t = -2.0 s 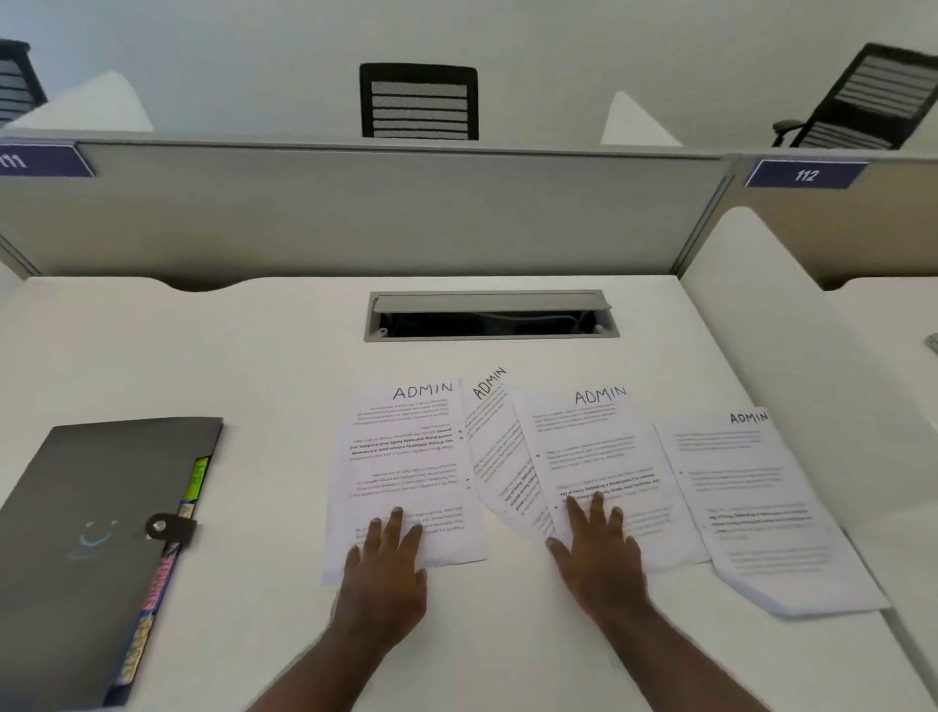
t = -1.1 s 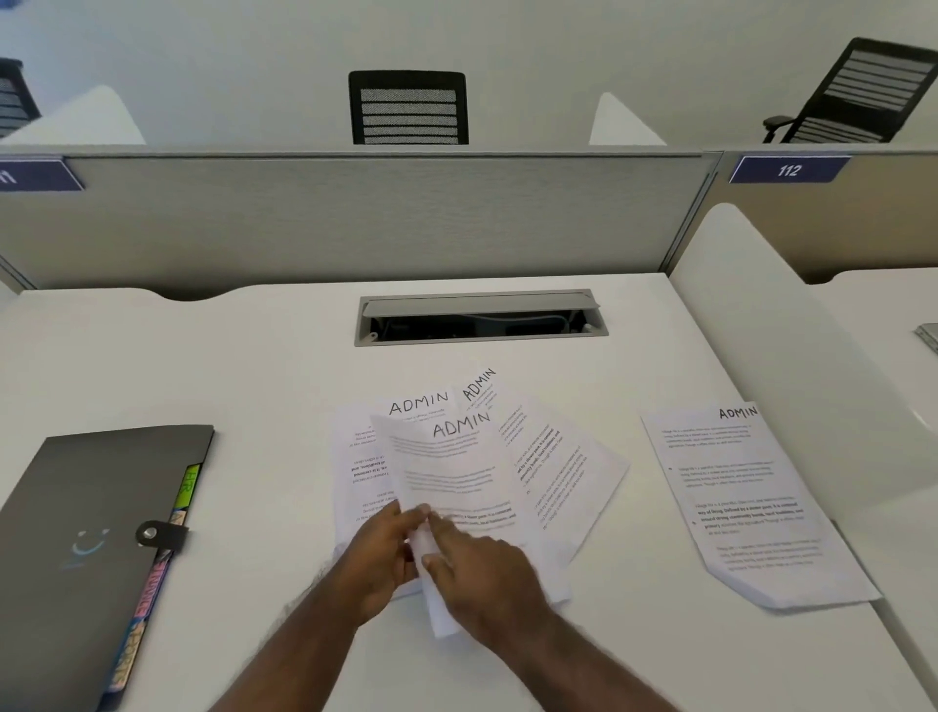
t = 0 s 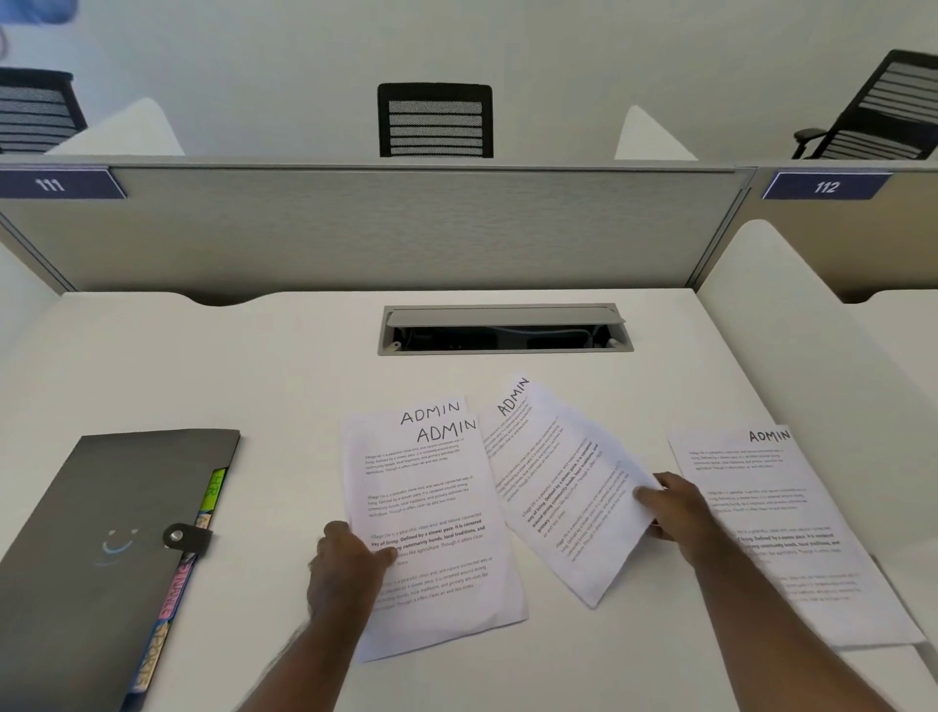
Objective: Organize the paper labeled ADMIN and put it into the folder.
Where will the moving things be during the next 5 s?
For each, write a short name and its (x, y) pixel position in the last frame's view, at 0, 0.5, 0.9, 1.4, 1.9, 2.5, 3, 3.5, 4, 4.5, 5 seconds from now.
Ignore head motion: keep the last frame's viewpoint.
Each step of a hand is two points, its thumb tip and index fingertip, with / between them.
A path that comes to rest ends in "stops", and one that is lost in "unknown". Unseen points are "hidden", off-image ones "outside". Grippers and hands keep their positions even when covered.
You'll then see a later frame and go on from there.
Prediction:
white printed ADMIN sheet: (431, 527) (427, 524) (388, 548) hidden hidden hidden hidden hidden hidden hidden hidden
white printed ADMIN sheet: (566, 487) (608, 438) (470, 507) (440, 517) (461, 517) (480, 520) hidden hidden hidden hidden hidden
white printed ADMIN sheet: (784, 530) (784, 530) (784, 530) (784, 530) (762, 524) (667, 479) (524, 524) (479, 502) (512, 461) (492, 503) (492, 490)
left hand: (394, 552)/(348, 537) (381, 536)/(364, 536) (384, 528)/(388, 541) (394, 548)/(393, 529) (412, 542)/(410, 525) (434, 543)/(434, 525) (441, 517)/(467, 518) (442, 534)/(448, 505) (436, 499)/(445, 477) (397, 479)/(408, 456) (417, 507)/(414, 478)
right hand: (641, 495)/(638, 490) (668, 498)/(670, 480) (537, 566)/(541, 546) (624, 536)/(641, 512) (720, 607)/(715, 593) (658, 526)/(636, 495) (468, 612)/(469, 559) (543, 546)/(603, 505) (571, 527)/(570, 501) (590, 508)/(578, 482) (564, 517)/(566, 488)

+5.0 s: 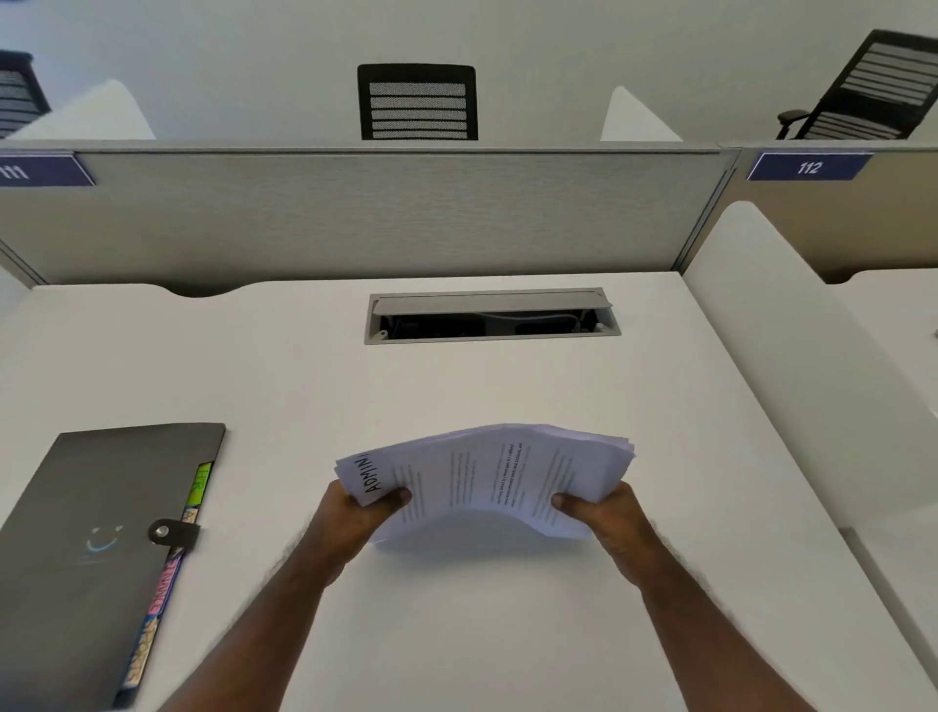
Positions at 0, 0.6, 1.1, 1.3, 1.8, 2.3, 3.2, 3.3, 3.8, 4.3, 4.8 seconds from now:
white printed ADMIN sheet: (481, 476) (451, 472) (376, 489) (335, 514) (325, 547) (336, 530) (284, 514) (268, 517) (179, 517) (170, 548) (208, 583)
dark gray folder with smiley logo: (101, 546) (101, 546) (101, 546) (101, 546) (101, 546) (79, 559) (30, 567) (30, 567) (53, 559) (90, 567) (128, 566)
left hand: (407, 495)/(403, 467) (375, 468)/(378, 453) (291, 487)/(301, 471) (260, 486)/(270, 475) (179, 463)/(186, 453) (157, 575)/(132, 557) (68, 567)/(68, 512) (68, 563)/(77, 495) (86, 550)/(112, 482) (131, 552)/(149, 487) (188, 553)/(204, 490)
right hand: (553, 500)/(555, 472) (545, 516)/(534, 495) (531, 554)/(517, 518) (483, 461)/(487, 420) (388, 518)/(386, 510) (391, 544)/(386, 532) (343, 531)/(338, 518) (326, 538)/(322, 524) (255, 525)/(255, 505) (183, 555)/(179, 553) (235, 522)/(252, 500)

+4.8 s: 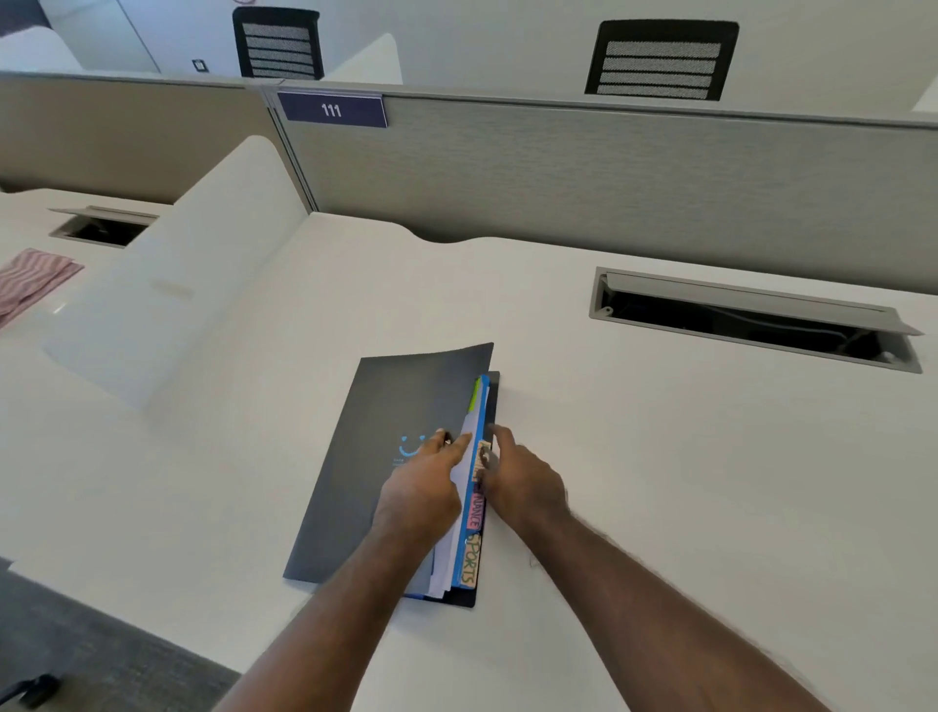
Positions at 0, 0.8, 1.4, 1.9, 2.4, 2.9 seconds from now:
dark gray folder with smiley logo: (399, 468) (409, 473) (409, 476) (417, 471) (609, 475) (803, 558)
left hand: (444, 474)/(460, 421) (453, 503)/(442, 459) (454, 502)/(442, 459) (330, 503)/(335, 505) (488, 492)/(501, 490) (638, 546)/(637, 557)
right hand: (479, 459)/(490, 443) (493, 486)/(473, 458) (490, 478)/(473, 460) (475, 514)/(491, 500) (660, 526)/(670, 501) (837, 619)/(843, 590)

